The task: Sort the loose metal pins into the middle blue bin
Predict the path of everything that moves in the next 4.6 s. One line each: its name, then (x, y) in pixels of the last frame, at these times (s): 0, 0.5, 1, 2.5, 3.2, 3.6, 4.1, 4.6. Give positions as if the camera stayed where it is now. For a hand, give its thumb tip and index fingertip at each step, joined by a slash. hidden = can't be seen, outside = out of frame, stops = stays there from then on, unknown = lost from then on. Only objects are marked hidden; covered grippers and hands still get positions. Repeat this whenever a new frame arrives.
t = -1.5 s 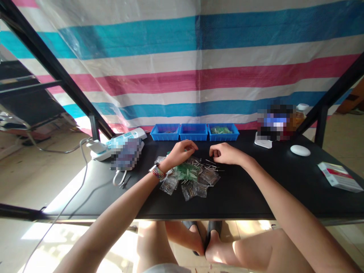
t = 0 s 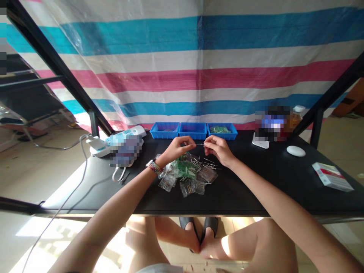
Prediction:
thin metal pin: (200, 145) (202, 142) (197, 130) hidden hidden hidden hidden hidden
small clear parts bag: hidden hidden (170, 147) (170, 127) hidden hidden hidden hidden
small clear parts bag: hidden hidden hidden hidden (176, 162) (191, 142) (190, 143) (192, 140)
left hand: (197, 145)/(194, 149) (187, 137)/(189, 140) (174, 148)/(178, 148) (169, 126)/(170, 129) (173, 131)/(173, 130) (192, 144)/(191, 140) (191, 143)/(188, 144) (191, 144)/(188, 142)
right hand: (204, 144)/(206, 144) (204, 143)/(209, 143) (201, 127)/(199, 127) (182, 161)/(181, 161) (181, 159)/(178, 161) (195, 140)/(194, 139) (194, 142)/(193, 142) (193, 141)/(194, 135)

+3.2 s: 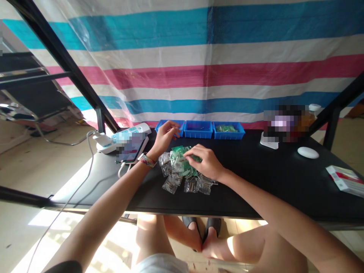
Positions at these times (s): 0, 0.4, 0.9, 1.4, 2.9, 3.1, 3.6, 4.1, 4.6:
small clear parts bag: (181, 160) (197, 140) (196, 141) (199, 139) hidden hidden hidden hidden hidden
small clear parts bag: (172, 184) (172, 184) (172, 184) (172, 184) (197, 137) (197, 139) (196, 141) (197, 142) (172, 125)
left hand: (179, 128)/(179, 128) (199, 142)/(197, 138) (198, 142)/(194, 143) (197, 142)/(194, 140) (188, 134)/(190, 141) (195, 141)/(194, 141) (194, 142)/(194, 140) (195, 142)/(193, 141) (170, 124)/(167, 125)
right hand: (187, 158)/(184, 159) (201, 138)/(200, 138) (200, 140)/(199, 140) (200, 139)/(200, 133) (200, 138)/(198, 140) (200, 138)/(198, 140) (199, 139)/(199, 140) (199, 140)/(199, 134) (192, 157)/(192, 158)

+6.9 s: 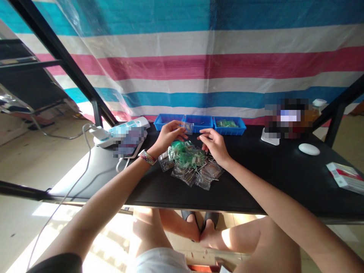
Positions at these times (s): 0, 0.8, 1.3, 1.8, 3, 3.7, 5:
small clear parts bag: (179, 172) (180, 177) (177, 175) (192, 138) (176, 120) hidden hidden
small clear parts bag: (189, 178) (189, 178) (189, 178) (189, 178) (189, 178) (188, 165) (177, 120)
left hand: (187, 128)/(185, 126) (172, 122)/(173, 120) (175, 125)/(175, 124) (188, 129)/(190, 137) (175, 122)/(174, 122) (177, 123)/(182, 124) (177, 122)/(176, 123)
right hand: (199, 137)/(199, 133) (182, 177)/(177, 178) (179, 182)/(180, 184) (197, 137)/(198, 138) (191, 160)/(189, 159) (186, 167)/(191, 164) (192, 150)/(189, 149)

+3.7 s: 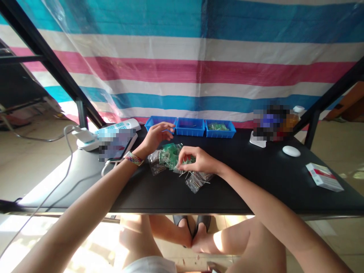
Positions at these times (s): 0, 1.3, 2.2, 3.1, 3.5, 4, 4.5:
small clear parts bag: (179, 168) (169, 123) hidden hidden hidden hidden hidden
small clear parts bag: (158, 167) (158, 167) (163, 169) (183, 140) (162, 121) hidden hidden
left hand: (169, 126)/(174, 127) (169, 125)/(167, 125) (162, 123)/(164, 124) (182, 138)/(179, 136) (160, 119)/(154, 122) (153, 118)/(154, 116) (152, 120)/(155, 118)
right hand: (177, 170)/(182, 167) (184, 153)/(181, 152) (169, 170)/(167, 173) (189, 143)/(185, 137) (189, 144)/(187, 138) (183, 155)/(177, 154) (153, 173)/(150, 165)

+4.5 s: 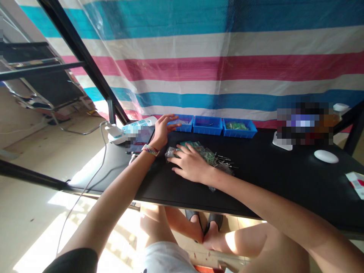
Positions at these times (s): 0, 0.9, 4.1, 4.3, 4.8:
small clear parts bag: (170, 154) (205, 137) hidden hidden hidden
left hand: (171, 117)/(174, 115) (203, 138)/(202, 137) (207, 144)/(207, 133) (211, 144)/(211, 132) (203, 125)/(205, 138)
right hand: (172, 168)/(169, 160) (205, 135)/(204, 138) (225, 128)/(225, 130) (206, 134)/(212, 135) (209, 133)/(212, 133)

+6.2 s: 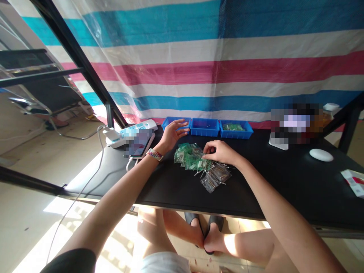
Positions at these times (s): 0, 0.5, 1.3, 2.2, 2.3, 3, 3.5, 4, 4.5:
small green parts bag: (206, 161) (209, 142) (205, 140) (234, 128) (234, 128) (239, 127) stops
small clear parts bag: hidden hidden hidden (200, 151) (200, 151) (207, 139) (205, 139) (204, 135) (183, 124)
left hand: (181, 124)/(184, 121) (206, 143)/(203, 142) (203, 133)/(201, 142) (200, 153)/(205, 150) (200, 153)/(204, 151) (203, 144)/(201, 138) (199, 131)/(197, 144) (204, 138)/(202, 135) (182, 121)/(177, 115)
right hand: (202, 157)/(205, 155) (209, 138)/(215, 137) (207, 140)/(205, 136) (236, 130)/(236, 123) (236, 129)/(235, 123) (216, 136)/(213, 137) (208, 137)/(207, 137) (212, 138)/(206, 130) (208, 146)/(203, 145)

